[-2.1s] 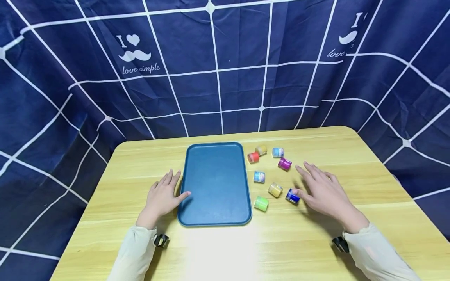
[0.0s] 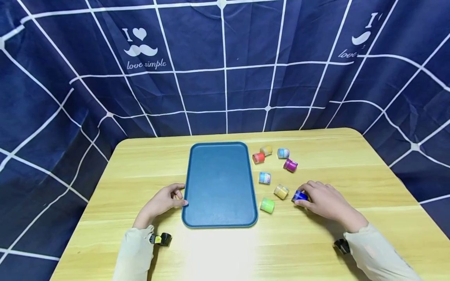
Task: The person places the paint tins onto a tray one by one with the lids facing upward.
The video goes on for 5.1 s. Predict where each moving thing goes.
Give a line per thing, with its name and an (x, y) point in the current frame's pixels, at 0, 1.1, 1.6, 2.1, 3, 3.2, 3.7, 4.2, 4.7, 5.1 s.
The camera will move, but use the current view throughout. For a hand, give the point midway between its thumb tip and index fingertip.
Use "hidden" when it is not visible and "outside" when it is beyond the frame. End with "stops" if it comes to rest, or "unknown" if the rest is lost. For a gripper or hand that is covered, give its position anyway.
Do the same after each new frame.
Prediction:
dark blue paint tin: (300, 197) (293, 187) (282, 183) (268, 184) (245, 196) (242, 199) (241, 206) stops
right hand: (305, 198) (300, 188) (291, 185) (278, 186) (254, 198) (250, 202) (250, 209) (249, 211) (248, 210) (250, 205)

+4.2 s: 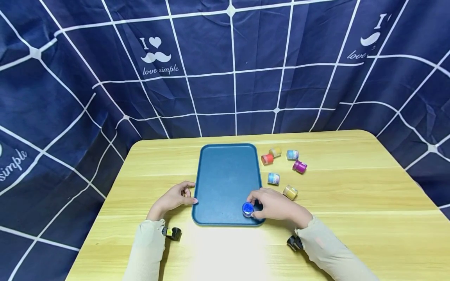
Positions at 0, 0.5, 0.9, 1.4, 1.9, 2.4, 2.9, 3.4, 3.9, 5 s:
yellow paint tin: (290, 192) (290, 192) (290, 192) (290, 192) (290, 192) (290, 192) (289, 192) (288, 192) (290, 193) (284, 184)
right hand: (257, 211) (256, 210) (258, 205) (281, 180) (291, 180) (294, 185) (296, 190) (296, 191) (297, 192) (294, 185)

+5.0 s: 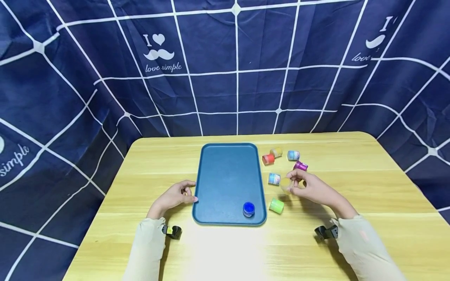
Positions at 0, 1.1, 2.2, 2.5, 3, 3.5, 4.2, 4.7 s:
yellow paint tin: (286, 184) (259, 183) (236, 199) (232, 203) (231, 206) stops
right hand: (295, 186) (268, 184) (243, 200) (240, 204) (237, 208) (239, 208) (238, 205) (260, 188)

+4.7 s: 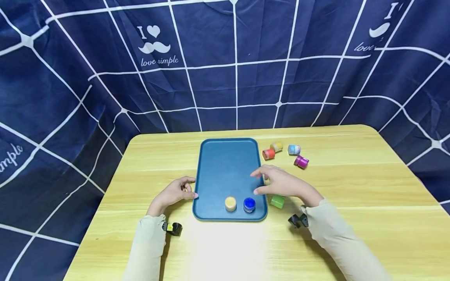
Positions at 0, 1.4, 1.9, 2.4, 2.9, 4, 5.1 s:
green paint tin: (278, 201) (278, 202) (278, 201) (275, 196) (267, 186) (248, 186) (249, 187)
right hand: (260, 185) (284, 202) (286, 202) (285, 197) (276, 187) (257, 186) (256, 187)

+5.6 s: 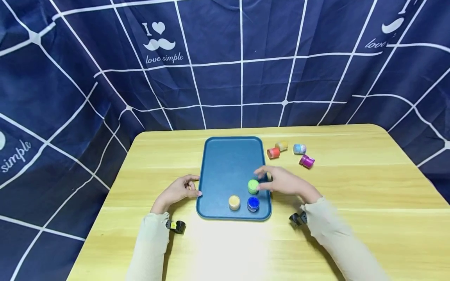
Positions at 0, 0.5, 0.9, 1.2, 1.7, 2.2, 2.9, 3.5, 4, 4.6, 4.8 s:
light blue paint tin: (280, 173) (280, 173) (280, 173) (280, 173) (280, 173) (280, 172) (281, 170) (274, 163) (266, 162) (258, 163) (256, 165)
right hand: (263, 180) (279, 165) (284, 167) (285, 169) (285, 172) (284, 174) (288, 171) (281, 163) (273, 162) (266, 164) (264, 166)

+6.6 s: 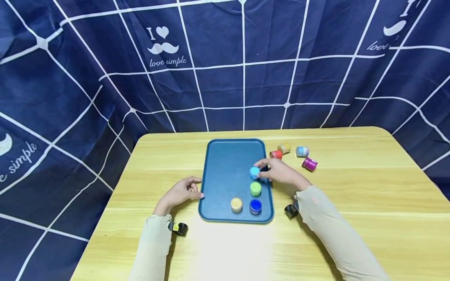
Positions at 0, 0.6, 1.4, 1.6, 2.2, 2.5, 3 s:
right hand: (263, 171) (263, 171) (283, 143) (291, 139) (303, 138) (307, 143) (310, 147)

